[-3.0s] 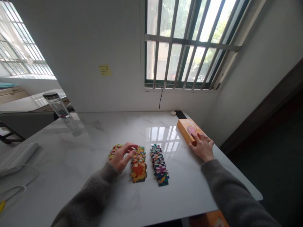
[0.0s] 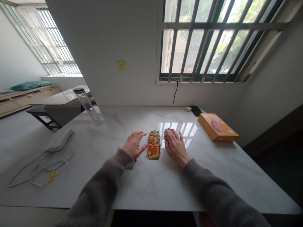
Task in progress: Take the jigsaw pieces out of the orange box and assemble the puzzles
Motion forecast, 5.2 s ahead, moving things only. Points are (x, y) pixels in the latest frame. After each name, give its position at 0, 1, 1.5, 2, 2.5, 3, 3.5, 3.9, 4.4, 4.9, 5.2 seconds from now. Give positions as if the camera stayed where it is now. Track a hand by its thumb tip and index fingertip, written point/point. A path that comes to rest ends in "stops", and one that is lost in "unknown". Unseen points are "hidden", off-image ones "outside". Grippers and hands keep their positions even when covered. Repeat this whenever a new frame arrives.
red and green jigsaw stack: (131, 158) (135, 143) stops
orange and yellow jigsaw stack: (154, 145) (154, 145) (154, 145) (154, 145) (154, 145) (154, 145) (154, 141) (153, 138) stops
left hand: (146, 145)/(147, 135) (135, 153)/(139, 132) (135, 149)/(137, 130) (151, 148)/(152, 135) (149, 149)/(151, 140) (148, 147)/(151, 144) (161, 160)/(163, 159) (168, 158)/(169, 155) (174, 163)/(176, 155) (172, 162)/(175, 154) (167, 155)/(170, 151)
right hand: (166, 142)/(165, 131) (152, 160)/(149, 159) (159, 153)/(154, 151) (172, 138)/(170, 133) (161, 150)/(158, 144) (169, 150)/(167, 134) (171, 151)/(168, 129) (168, 128)/(169, 123) (166, 133)/(167, 130) (170, 149)/(167, 131) (168, 147)/(167, 130)

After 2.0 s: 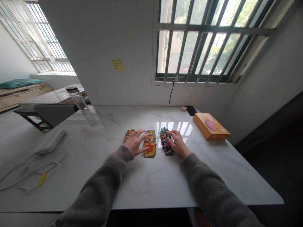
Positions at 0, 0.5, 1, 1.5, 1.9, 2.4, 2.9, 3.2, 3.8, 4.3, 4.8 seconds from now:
orange and yellow jigsaw stack: (150, 144) (150, 144) (150, 144) (149, 140) (148, 137) stops
blue and purple jigsaw stack: (167, 142) (165, 136) (167, 141) (166, 140) (166, 140) (166, 140) (166, 140) (166, 140) (163, 153) (158, 156) (158, 157)
left hand: (147, 147)/(148, 134) (145, 148)/(147, 139) (144, 146)/(147, 143) (157, 159)/(159, 158) (164, 157)/(165, 154) (170, 161)/(171, 154) (168, 161)/(170, 153) (163, 154)/(166, 150) (164, 158)/(164, 143) (161, 163)/(159, 146) (161, 163)/(159, 148)
right hand: (168, 138)/(166, 133) (157, 149)/(154, 143) (165, 149)/(163, 133) (166, 151)/(164, 129) (164, 128)/(165, 122) (162, 132)/(163, 130) (166, 148)/(163, 131) (164, 146)/(163, 130) (160, 149)/(154, 141) (155, 148)/(150, 150) (155, 149)/(152, 149)

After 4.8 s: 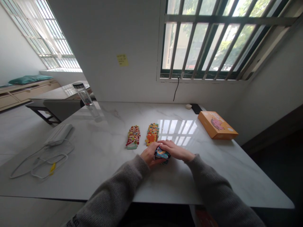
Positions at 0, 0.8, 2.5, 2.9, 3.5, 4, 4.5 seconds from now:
blue and purple jigsaw stack: (162, 153) (161, 152) (151, 144) (153, 144) stops
left hand: (165, 160)/(163, 145) (162, 152)/(161, 143) (152, 145)/(149, 139) (153, 144)/(153, 139) (155, 149)/(154, 139) stops
right hand: (159, 146)/(155, 145) (161, 150)/(161, 142) (162, 170)/(153, 154) (154, 150)/(153, 141) (157, 148)/(155, 137) (157, 145)/(158, 140) (162, 140)/(164, 140)

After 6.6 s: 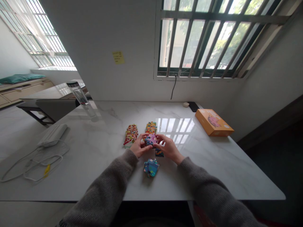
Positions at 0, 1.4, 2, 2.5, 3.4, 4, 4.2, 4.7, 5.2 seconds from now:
blue and purple jigsaw stack: (150, 141) (148, 147) (147, 148) (149, 150) (146, 148) (146, 148) (146, 148) (146, 150) (145, 148)
pink and purple jigsaw piece: (151, 139) (151, 141) (162, 136) (162, 137) (160, 138) (180, 135) stops
left hand: (153, 147)/(149, 136) (149, 152)/(149, 143) (148, 154)/(148, 140) (147, 157)/(153, 140) (146, 151)/(147, 134) (145, 149)/(147, 143) (145, 151)/(148, 144) (146, 146)/(146, 138) (148, 149)/(148, 138)
right hand: (154, 144)/(154, 136) (153, 145)/(153, 141) (164, 140)/(165, 135) (163, 140)/(164, 135) (162, 144)/(161, 136) (182, 139)/(182, 135) (180, 139)/(179, 132) (159, 146)/(157, 136) (158, 148)/(157, 143)

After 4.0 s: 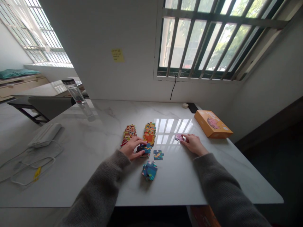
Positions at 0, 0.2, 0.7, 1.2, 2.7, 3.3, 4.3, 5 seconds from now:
blue patterned jigsaw piece: (146, 148) (146, 148) (147, 143) (153, 145) (159, 155) (159, 155) hidden hidden
purple jigsaw piece: hidden hidden hidden (144, 148) (148, 149) (152, 146) (159, 154) (159, 154)
dark teal jigsaw piece: hidden hidden hidden hidden hidden (144, 146) (152, 149) (154, 147)
left hand: (143, 150)/(146, 145) (144, 153)/(147, 145) (145, 148)/(145, 140) (147, 151)/(147, 139) (146, 153)/(146, 147) (143, 150)/(142, 143) (149, 156)/(147, 150) (152, 153)/(151, 147)
right hand: (181, 141)/(181, 137) (179, 141)/(178, 134) (158, 148)/(156, 138) (157, 150)/(156, 145) (151, 156)/(149, 146) (156, 151)/(153, 145) (154, 155)/(153, 141) (157, 146)/(160, 147)

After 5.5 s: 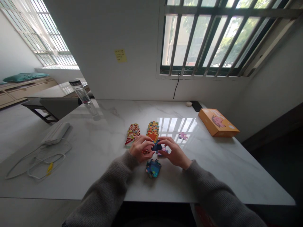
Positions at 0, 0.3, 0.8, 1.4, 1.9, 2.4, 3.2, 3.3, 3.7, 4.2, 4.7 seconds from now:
dark teal jigsaw piece: (157, 147) (161, 150) stops
dusty pink jigsaw piece: hidden (148, 146) (148, 147) (149, 144) (163, 141) (182, 136) (183, 136) (183, 136) (183, 136) hidden hidden
blue and orange jigsaw piece: hidden hidden hidden hidden (148, 148) (149, 149) (151, 144) (154, 146) (156, 147) (183, 135) (182, 136)
dark multicolored jigsaw piece: hidden hidden hidden hidden hidden hidden hidden hidden hidden (147, 147) (154, 143)
left hand: (153, 150)/(154, 146) (148, 149)/(152, 143) (142, 150)/(146, 146) (145, 148)/(144, 146) (149, 150)/(150, 139) (145, 153)/(148, 146) (150, 150)/(148, 144) (152, 151)/(150, 146) (152, 152)/(152, 143) (144, 152)/(147, 146) (148, 149)/(148, 147)
right hand: (159, 151)/(158, 145) (163, 153)/(161, 150) (165, 157)/(164, 152) (160, 151)/(157, 144) (167, 146)/(166, 140) (185, 138)/(184, 136) (164, 148)/(160, 140) (159, 153)/(155, 144) (160, 150)/(157, 144) (184, 138)/(184, 137) (158, 151)/(155, 141)

